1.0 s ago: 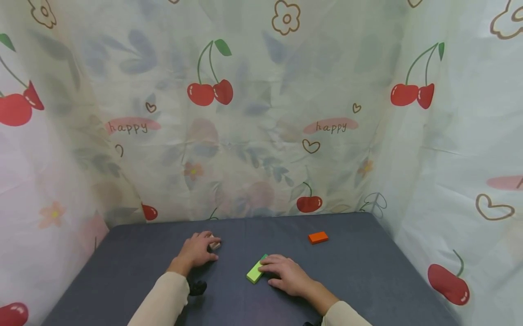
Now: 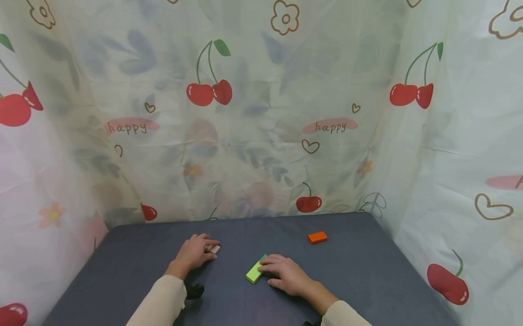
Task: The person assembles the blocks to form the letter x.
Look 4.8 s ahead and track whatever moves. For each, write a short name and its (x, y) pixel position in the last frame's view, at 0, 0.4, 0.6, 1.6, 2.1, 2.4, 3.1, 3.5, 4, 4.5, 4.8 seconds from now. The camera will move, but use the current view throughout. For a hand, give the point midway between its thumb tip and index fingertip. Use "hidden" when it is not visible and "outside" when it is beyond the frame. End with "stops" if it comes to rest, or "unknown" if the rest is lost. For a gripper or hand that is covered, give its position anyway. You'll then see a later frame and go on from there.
plain wooden block: (212, 248) (214, 249) (215, 250) (216, 251) (219, 250) (222, 250) (226, 253) (228, 256) (233, 258) (240, 257) (243, 256)
left hand: (219, 247) (220, 248) (221, 248) (222, 248) (224, 247) (227, 247) (232, 249) (234, 252) (239, 254) (245, 252) (248, 250)

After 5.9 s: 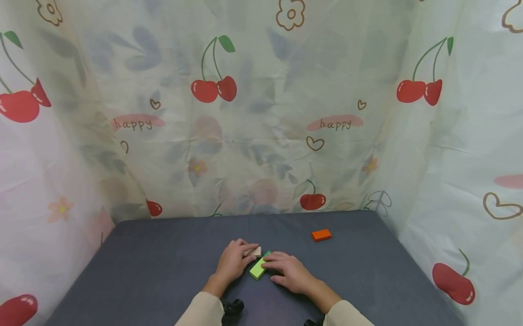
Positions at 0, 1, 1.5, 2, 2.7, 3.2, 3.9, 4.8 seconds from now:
left hand: (257, 247) (258, 250) (260, 255) stops
right hand: (265, 268) (266, 268) (265, 268) (265, 268) (265, 267) (265, 268) (265, 268) (272, 256)

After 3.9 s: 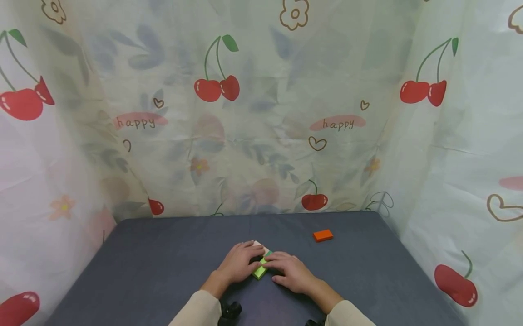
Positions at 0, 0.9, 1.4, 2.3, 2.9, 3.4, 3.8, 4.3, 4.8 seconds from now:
right hand: (266, 268) (274, 256) (278, 258) (278, 258) (277, 257) (280, 255) (285, 248) (292, 243) (302, 239)

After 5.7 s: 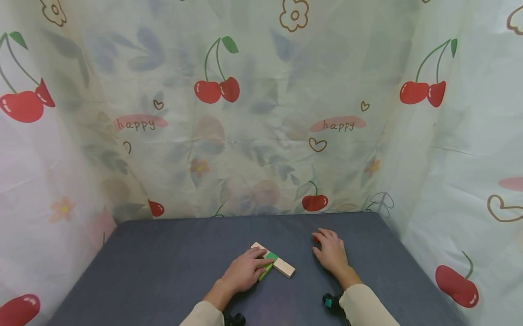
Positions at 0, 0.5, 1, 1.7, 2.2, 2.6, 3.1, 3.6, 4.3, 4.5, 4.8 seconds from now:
orange block: (320, 237) (319, 237) (319, 238) (314, 242) (313, 244) (310, 244) (304, 243) (300, 247) (295, 251) stops
right hand: (311, 237) (312, 235) (312, 235) (309, 238) (307, 241) (303, 241) (298, 240) (294, 243) (288, 247) stops

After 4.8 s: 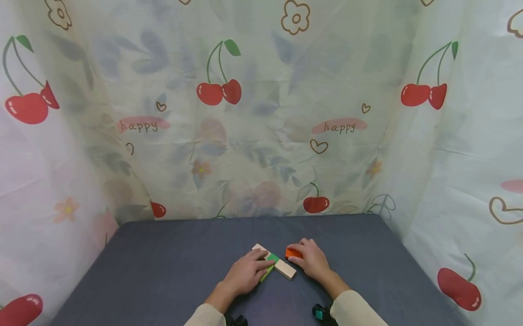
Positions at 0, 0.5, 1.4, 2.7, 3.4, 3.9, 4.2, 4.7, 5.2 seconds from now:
orange block: (293, 254) (292, 253) (288, 251) (285, 250) stops
right hand: (287, 250) (285, 250) (283, 248) (280, 245) stops

